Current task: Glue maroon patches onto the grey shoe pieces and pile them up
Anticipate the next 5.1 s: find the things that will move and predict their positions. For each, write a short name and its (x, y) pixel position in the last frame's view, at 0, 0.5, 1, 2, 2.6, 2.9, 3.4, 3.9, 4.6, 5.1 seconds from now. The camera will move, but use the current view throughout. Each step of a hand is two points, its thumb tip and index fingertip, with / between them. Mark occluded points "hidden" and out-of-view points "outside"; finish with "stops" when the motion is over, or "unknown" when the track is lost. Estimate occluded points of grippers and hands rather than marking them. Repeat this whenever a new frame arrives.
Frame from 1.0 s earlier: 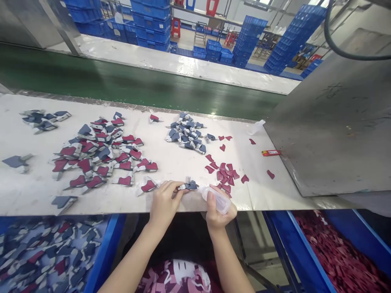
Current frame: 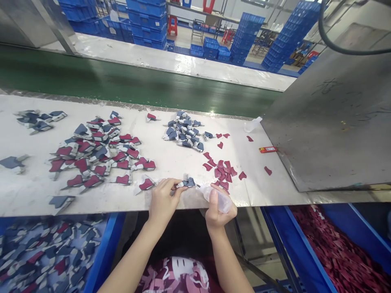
clear plastic glue bottle: (217, 199) (209, 197) (207, 195) (199, 170) (194, 169) stops
grey shoe piece: (188, 183) (187, 183) (186, 183) (183, 182) (176, 180) (182, 196) (184, 197) (189, 198) (191, 203) (193, 202)
maroon patch: hidden hidden hidden hidden hidden (202, 183) (206, 204) (189, 203) (195, 206) (197, 207)
left hand: (184, 185)/(182, 185) (183, 186)/(182, 185) (183, 186)/(183, 185) (181, 185)/(177, 182) (176, 185)/(170, 183) (178, 201)/(175, 200) (183, 203)/(179, 196) (186, 207)/(183, 195) (189, 209)/(187, 198) (193, 210)/(189, 198)
right hand: (213, 191)/(211, 187) (206, 190)/(205, 186) (202, 189)/(201, 184) (191, 173)/(203, 165) (206, 168)/(203, 167) (196, 197)/(202, 182) (210, 207)/(205, 205) (195, 202)/(195, 201) (202, 201)/(195, 193) (203, 203)/(194, 197)

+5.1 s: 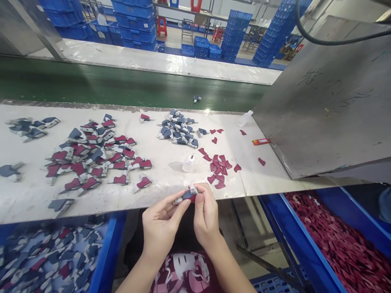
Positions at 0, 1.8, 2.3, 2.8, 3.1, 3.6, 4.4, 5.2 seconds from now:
clear plastic glue bottle: (188, 164) (188, 164) (187, 165) (196, 172) (213, 181) (210, 183) (210, 181) (210, 184)
grey shoe piece: (188, 195) (108, 139) hidden hidden hidden hidden hidden hidden
grey shoe piece: (197, 98) (197, 98) (197, 98) (167, 70) (178, 145) (184, 173) stops
left hand: (188, 202)/(184, 191) (112, 140)/(113, 143) (154, 97)/(151, 93) (154, 91)/(153, 91) (170, 146)/(170, 148) (180, 178)/(178, 176) stops
right hand: (198, 195)/(189, 190) (187, 180)/(185, 178) (184, 177)/(179, 163) (192, 176)/(196, 163) (205, 178)/(209, 170) (203, 177)/(203, 175) (204, 176)/(203, 174) (204, 178)/(202, 178)

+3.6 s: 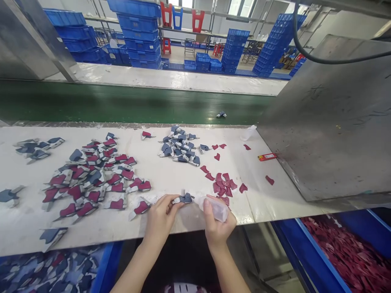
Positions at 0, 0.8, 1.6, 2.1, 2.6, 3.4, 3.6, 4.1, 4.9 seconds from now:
clear plastic glue bottle: (214, 209) (214, 207) (214, 211) (209, 208) (206, 207) (216, 192) (189, 186) (183, 185) (183, 185)
grey shoe piece: (185, 199) (184, 198) (184, 198) (184, 200) (183, 199) (177, 201) stops
grey shoe piece: (221, 115) (221, 115) (221, 115) (221, 115) (221, 115) (221, 115) (221, 115) (160, 113) (169, 131)
left hand: (181, 202)/(180, 199) (182, 202)/(179, 201) (180, 203)/(179, 201) (180, 203)/(180, 201) (180, 203)/(180, 200) (173, 190)/(170, 177) (158, 139)/(154, 132) (165, 116)/(160, 113) (169, 140)/(171, 131)
right hand: (206, 203)/(206, 199) (207, 201)/(206, 198) (207, 204)/(205, 203) (200, 202)/(201, 198) (199, 202)/(199, 199) (207, 190)/(213, 184) (184, 188)/(194, 179) (207, 177)/(207, 168) (212, 180)/(208, 176)

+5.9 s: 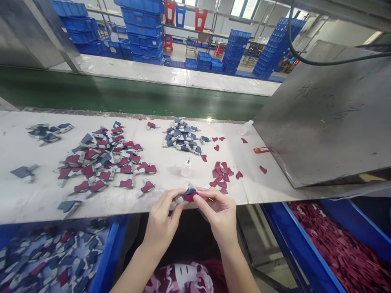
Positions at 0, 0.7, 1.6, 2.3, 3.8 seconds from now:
maroon patch: (190, 197) (192, 199) (195, 205) (197, 201) (189, 199)
left hand: (183, 200)/(186, 192) (188, 204)/(185, 195) (190, 204)/(189, 196) (187, 205)/(188, 197) (191, 203)/(189, 198)

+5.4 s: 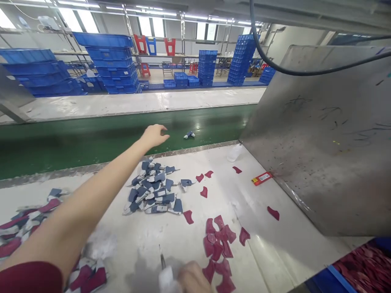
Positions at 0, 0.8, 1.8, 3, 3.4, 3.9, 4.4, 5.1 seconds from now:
clear plastic glue bottle: hidden outside outside outside outside outside outside (204, 286)
grey shoe piece: (189, 136) (170, 194) outside outside outside outside outside outside
left hand: (170, 138)/(166, 132) (160, 199)/(170, 185) outside outside outside outside outside outside

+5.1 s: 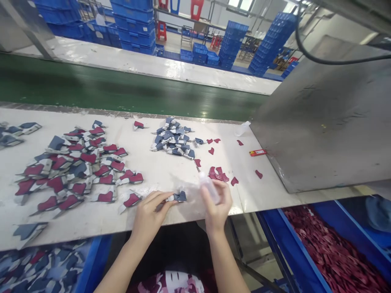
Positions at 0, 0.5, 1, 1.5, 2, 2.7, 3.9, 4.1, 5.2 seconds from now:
clear plastic glue bottle: (208, 187) (179, 179) stops
grey shoe piece: (179, 197) (171, 203) (175, 204) (176, 208) (176, 211) (183, 215) (176, 213) (175, 213) (132, 203)
maroon patch: hidden hidden (205, 189) (178, 214) (181, 215) (187, 220) (176, 213) (175, 211) (133, 200)
left hand: (174, 200)/(175, 196) (167, 209)/(164, 204) (173, 210)/(170, 205) (174, 218)/(173, 210) (179, 218)/(176, 205) (181, 225)/(181, 212) (174, 215)/(174, 221) (173, 217)/(174, 220) (127, 213)/(130, 200)
right hand: (203, 187)/(211, 183) (215, 176)/(219, 168) (210, 189)/(209, 190) (184, 210)/(182, 207) (188, 214)/(186, 210) (193, 212)/(185, 209) (187, 206)/(172, 201) (177, 217)/(170, 200) (135, 203)/(131, 193)

